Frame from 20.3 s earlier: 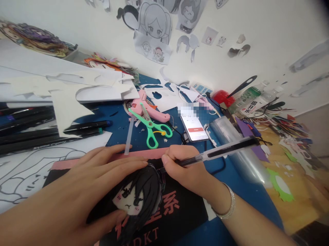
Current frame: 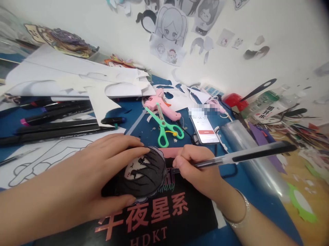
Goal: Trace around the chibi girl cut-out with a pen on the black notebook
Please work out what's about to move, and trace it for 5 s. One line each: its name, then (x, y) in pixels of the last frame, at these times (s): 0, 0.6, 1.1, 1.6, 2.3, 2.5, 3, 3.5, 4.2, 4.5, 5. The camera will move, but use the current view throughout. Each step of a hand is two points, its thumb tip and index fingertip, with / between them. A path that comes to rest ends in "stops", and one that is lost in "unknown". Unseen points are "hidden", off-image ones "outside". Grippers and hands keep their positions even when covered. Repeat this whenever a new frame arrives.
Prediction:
black and clear pen: (231, 158) (225, 155) (227, 156) (229, 157) (228, 157) (231, 157) (231, 165) (230, 165) (229, 163) (229, 163) (226, 161)
left hand: (124, 183)/(150, 155) (124, 182)/(150, 155) (125, 184)/(149, 154) (126, 182)/(149, 153) (127, 184)/(149, 153) (129, 180)/(148, 150) (136, 182)/(149, 150) stops
right hand: (176, 157)/(194, 173) (174, 154)/(190, 170) (172, 159)/(191, 172) (175, 151)/(190, 166) (175, 149)/(190, 164) (177, 157)/(195, 173) (172, 163)/(191, 178) (172, 163)/(191, 178) (173, 162)/(192, 176) (173, 160)/(192, 174) (175, 158)/(190, 172)

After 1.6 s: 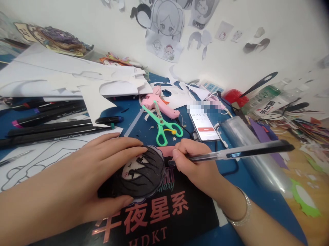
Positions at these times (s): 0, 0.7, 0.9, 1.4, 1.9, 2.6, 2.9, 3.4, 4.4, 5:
black and clear pen: (229, 154) (228, 154) (231, 154) (231, 163) (230, 162) (229, 161) (229, 160) (226, 159) (230, 171) (232, 171)
left hand: (124, 182)/(146, 152) (126, 184)/(147, 152) (127, 180)/(146, 149) (134, 182)/(146, 149) (135, 182)/(146, 150) (134, 183)/(146, 151) (134, 181)/(146, 150) (134, 180)/(146, 151) (140, 183)/(143, 148) (135, 188)/(147, 149)
right hand: (173, 150)/(189, 164) (173, 147)/(189, 162) (175, 156)/(194, 172) (171, 162)/(191, 177) (171, 162)/(190, 177) (171, 161)/(191, 175) (172, 158)/(191, 172) (173, 157)/(190, 171) (168, 163)/(186, 178) (172, 160)/(187, 180)

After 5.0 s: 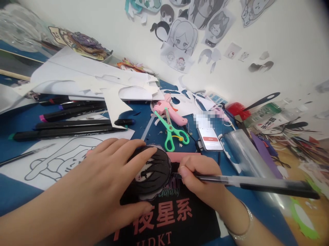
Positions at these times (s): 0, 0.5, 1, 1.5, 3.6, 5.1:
black-haired chibi girl cut-out: (151, 172) (150, 173) (149, 177) (149, 183) (153, 138) (168, 196)
black and clear pen: (239, 182) (236, 189) (241, 181) (244, 185) (188, 136) (262, 193)
left hand: (141, 189)/(157, 153) (135, 190)/(158, 153) (137, 194)/(155, 156) (125, 196)/(159, 163) (141, 127)/(142, 121) (141, 227)/(167, 168)
right hand: (180, 165)/(194, 186) (176, 176)/(195, 194) (183, 165)/(196, 185) (187, 149)/(188, 157) (169, 127)/(166, 125) (213, 183)/(206, 176)

